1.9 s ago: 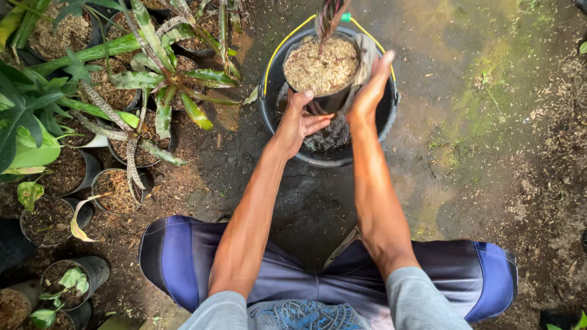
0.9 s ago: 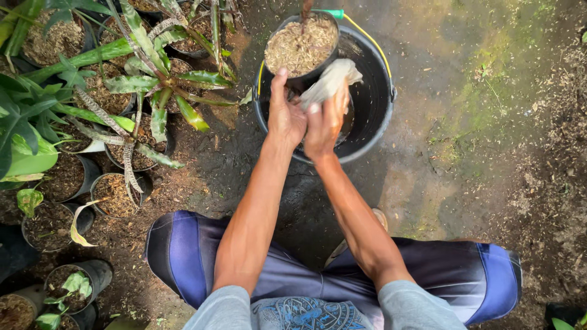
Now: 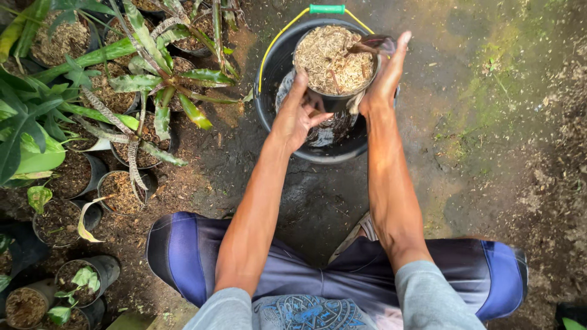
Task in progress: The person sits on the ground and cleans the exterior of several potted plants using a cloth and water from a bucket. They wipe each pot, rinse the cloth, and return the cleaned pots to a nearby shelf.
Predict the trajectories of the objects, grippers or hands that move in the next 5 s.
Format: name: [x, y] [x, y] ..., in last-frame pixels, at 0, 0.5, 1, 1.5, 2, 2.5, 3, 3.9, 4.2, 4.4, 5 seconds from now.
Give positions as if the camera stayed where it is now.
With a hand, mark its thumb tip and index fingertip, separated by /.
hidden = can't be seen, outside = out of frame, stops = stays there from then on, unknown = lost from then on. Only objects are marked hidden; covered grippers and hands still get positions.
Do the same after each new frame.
black pot with small dark-leaved seedling: [335, 64] [297, 48] [316, 60] [301, 61] [304, 77] [303, 78] [299, 81] [311, 56] [232, 72] [208, 104] [221, 119]
beige wet cloth: [358, 101] [327, 75] [362, 43] [325, 112] [300, 117] stops
left hand: [301, 78]/[300, 71] [284, 71]/[304, 71] [300, 87]/[300, 83] [295, 96]/[279, 76] [300, 103]/[273, 93] [299, 105]/[282, 88] [295, 109]/[283, 86] [281, 76]/[271, 61] [195, 99]/[206, 87] [170, 117]/[189, 112] [186, 127]/[207, 124]
right hand: [411, 40]/[372, 35] [311, 103]/[326, 74] [404, 19]/[342, 18] [337, 65]/[320, 84] [350, 56]/[334, 66] [361, 70]/[348, 74] [335, 66]/[329, 77] [350, 41]/[347, 61] [302, 48]/[292, 62] [309, 69]/[296, 76] [302, 68]/[289, 82]

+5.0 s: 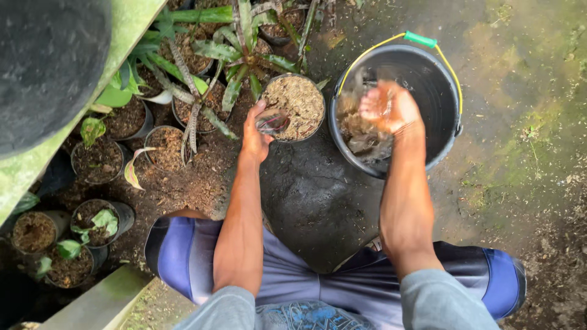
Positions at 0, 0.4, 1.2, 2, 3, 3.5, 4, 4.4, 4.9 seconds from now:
black pot with small dark-leaved seedling: [292, 107] [297, 108] [292, 97] [292, 98] [343, 73] [421, 79] [466, 74] [441, 79] [421, 84]
left hand: [260, 105]/[276, 108] [269, 103]/[277, 100] [265, 98]/[270, 92] [260, 99]/[268, 94] [293, 68]/[304, 55] [350, 81]/[355, 77] [368, 146]/[369, 141] [375, 85]/[374, 81] [379, 89]/[379, 95]
right hand: [380, 84]/[364, 93] [357, 63]/[341, 69] [343, 74]/[327, 83] [367, 77]/[358, 89] [392, 61]/[380, 68] [476, 77]/[459, 74] [519, 89]/[500, 85] [488, 91]/[473, 87] [468, 85]/[457, 86]

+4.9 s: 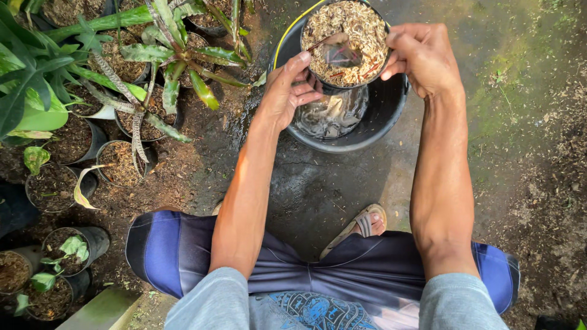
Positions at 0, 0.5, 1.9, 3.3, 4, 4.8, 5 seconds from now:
black pot with small dark-leaved seedling: [346, 44] [325, 41] [363, 17] [442, 36] [441, 38] hidden hidden
left hand: [301, 57]/[311, 66] [285, 58]/[290, 59] [312, 45]/[329, 50] outside [342, 45]/[340, 53] unknown
right hand: [393, 34]/[383, 38] [331, 77]/[324, 83] [443, 29]/[390, 29] [507, 57]/[474, 39] [518, 55]/[477, 42] unknown

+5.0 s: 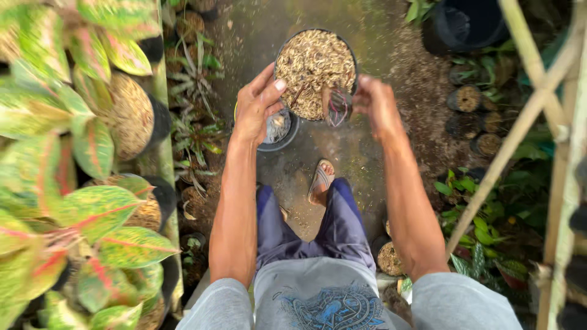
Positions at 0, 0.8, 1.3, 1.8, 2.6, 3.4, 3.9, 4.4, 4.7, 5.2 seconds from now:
black pot with small dark-leaved seedling: [316, 75] [446, 328] outside outside hidden hidden outside outside outside outside
left hand: [281, 83]/[276, 64] [405, 305]/[414, 265] outside outside outside outside outside outside outside outside
right hand: [364, 79]/[346, 76] outside/[424, 327] outside outside outside unknown

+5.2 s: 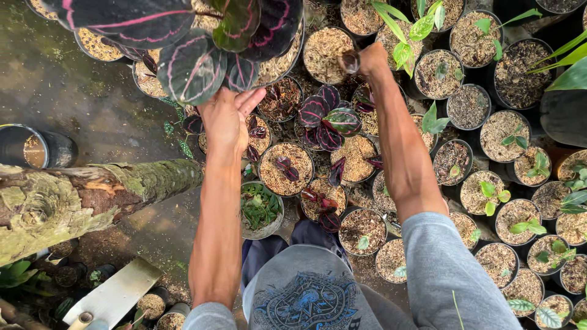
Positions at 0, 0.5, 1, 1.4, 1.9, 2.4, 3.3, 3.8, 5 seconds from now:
black pot with small dark-leaved seedling: [330, 55] [336, 61] [339, 63] [338, 66] [338, 66] hidden hidden hidden hidden
black pot with large pink-striped calathea: [249, 39] [248, 48] [245, 56] [257, 69] [277, 187] [183, 310] outside outside outside
left hand: [228, 87]/[226, 72] [229, 99]/[229, 88] [226, 106]/[227, 95] [232, 114]/[236, 103] [235, 217]/[241, 200] outside/[171, 325] outside outside outside/[3, 170]
right hand: [357, 56]/[356, 60] [366, 65]/[365, 71] [366, 66]/[371, 69] [390, 60]/[385, 57] [334, 201]/[330, 165] [221, 313]/[219, 277] outside outside [56, 154]/[50, 157]

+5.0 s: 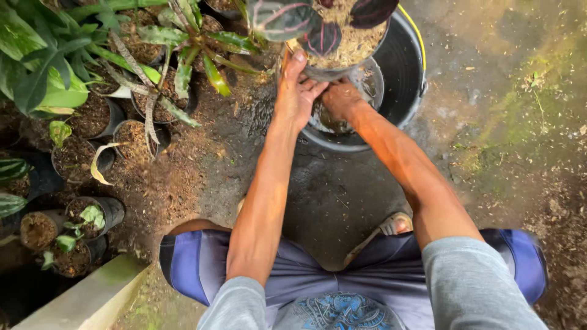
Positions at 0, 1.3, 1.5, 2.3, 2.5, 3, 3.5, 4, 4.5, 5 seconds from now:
beige wet cloth: hidden [356, 81] [368, 59] [351, 70] [365, 52] [352, 63] [367, 96] [363, 91] [362, 69] [377, 69]
black pot with large pink-striped calathea: [338, 32] [326, 28] [329, 33] [324, 41] [324, 45] [316, 35] [338, 63] [333, 49] [324, 44] [332, 49]
left hand: [297, 58]/[294, 45] [299, 71]/[302, 55] [305, 80]/[303, 61] [307, 81]/[283, 69] [304, 90]/[297, 70] [289, 76]/[300, 67] [303, 95]/[313, 81] [307, 77]/[303, 65] [304, 81]/[300, 67] [297, 75]/[308, 72]
right hand: [332, 113]/[323, 97] [357, 90]/[373, 58] [367, 53]/[372, 29] [356, 66]/[351, 45] [384, 17]/[366, 4] [354, 69]/[360, 48] [416, 21]/[365, 18] [415, 37]/[381, 14] [370, 69]/[367, 41] [417, 19]/[375, 6]

